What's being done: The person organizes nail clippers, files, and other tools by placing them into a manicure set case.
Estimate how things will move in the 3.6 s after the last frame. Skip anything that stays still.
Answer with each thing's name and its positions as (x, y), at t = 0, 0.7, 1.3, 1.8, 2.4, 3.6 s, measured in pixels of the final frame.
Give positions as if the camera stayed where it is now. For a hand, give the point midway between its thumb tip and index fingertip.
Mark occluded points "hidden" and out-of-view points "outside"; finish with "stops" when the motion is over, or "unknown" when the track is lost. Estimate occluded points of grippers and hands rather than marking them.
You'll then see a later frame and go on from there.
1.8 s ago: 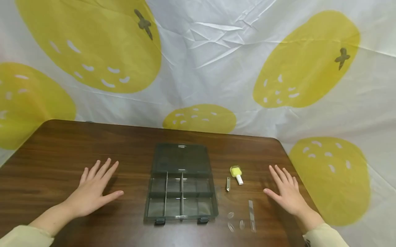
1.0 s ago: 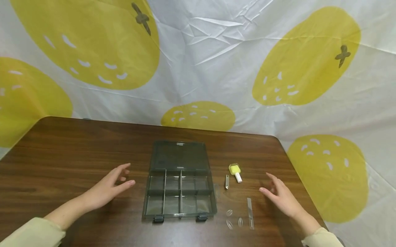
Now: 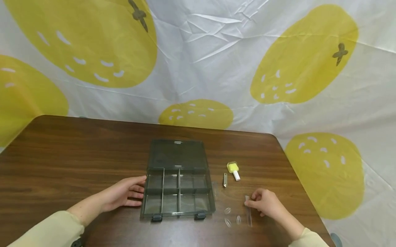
clear glass nail file: (249, 211) (247, 206) (254, 209) (250, 205) (239, 198) (201, 197)
left hand: (151, 177) (152, 186) stops
right hand: (248, 198) (249, 203) (249, 201) (245, 196) (236, 190) (201, 190)

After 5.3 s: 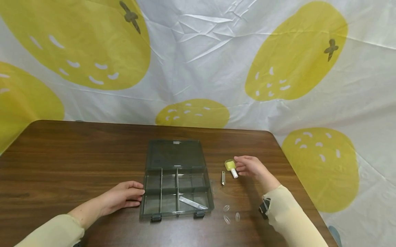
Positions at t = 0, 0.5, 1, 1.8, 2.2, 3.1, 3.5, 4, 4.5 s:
yellow nail polish bottle: (231, 167) (231, 168) (229, 166) (228, 166) (219, 167) (202, 172) (199, 173) (193, 176) (191, 180)
right hand: (234, 157) (231, 163) (229, 162) (227, 160) (219, 161) (203, 165) (200, 166) (195, 169) (192, 172)

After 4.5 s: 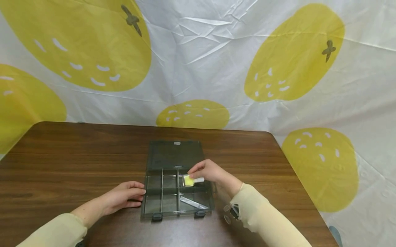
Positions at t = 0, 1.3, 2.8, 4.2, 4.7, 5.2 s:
metal nail clippers: hidden (223, 178) (224, 177) (212, 171) (203, 172) (194, 174)
right hand: (192, 172) (221, 165) (223, 171) (213, 165) (204, 166) (196, 167)

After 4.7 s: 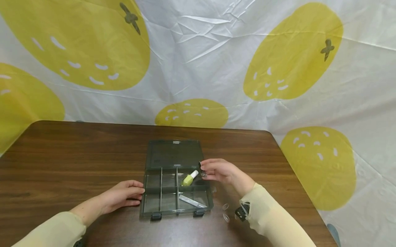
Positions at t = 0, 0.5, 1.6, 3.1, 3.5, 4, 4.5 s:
metal nail clippers: (202, 171) (193, 173) (178, 174) (166, 177) stops
right hand: (203, 165) (195, 166) (181, 168) (201, 168) (214, 175) (235, 194) (236, 205)

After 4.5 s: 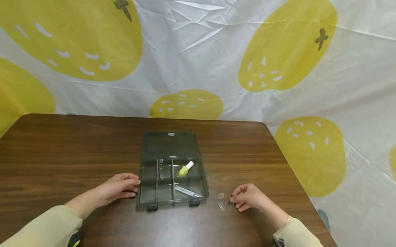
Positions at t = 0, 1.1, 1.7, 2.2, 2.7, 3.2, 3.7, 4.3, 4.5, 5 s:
clear artificial nail tip: (231, 203) (225, 192) (213, 181) (192, 178) (178, 181) (170, 183) (167, 186) (169, 190) stops
right hand: (232, 195) (225, 187) (215, 175) (194, 173) (181, 175) (174, 177) (172, 178) (177, 176) (186, 176) (210, 178)

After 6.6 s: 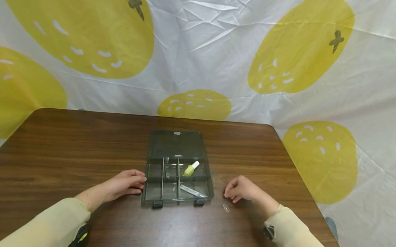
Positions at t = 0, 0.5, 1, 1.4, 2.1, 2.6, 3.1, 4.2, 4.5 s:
clear artificial nail tip: (225, 196) (222, 193) (213, 186) (201, 183) (183, 182) (176, 184) (171, 192) stops
right hand: (226, 191) (223, 189) (214, 182) (203, 179) (187, 178) (181, 180) (184, 178) (214, 184) (221, 191)

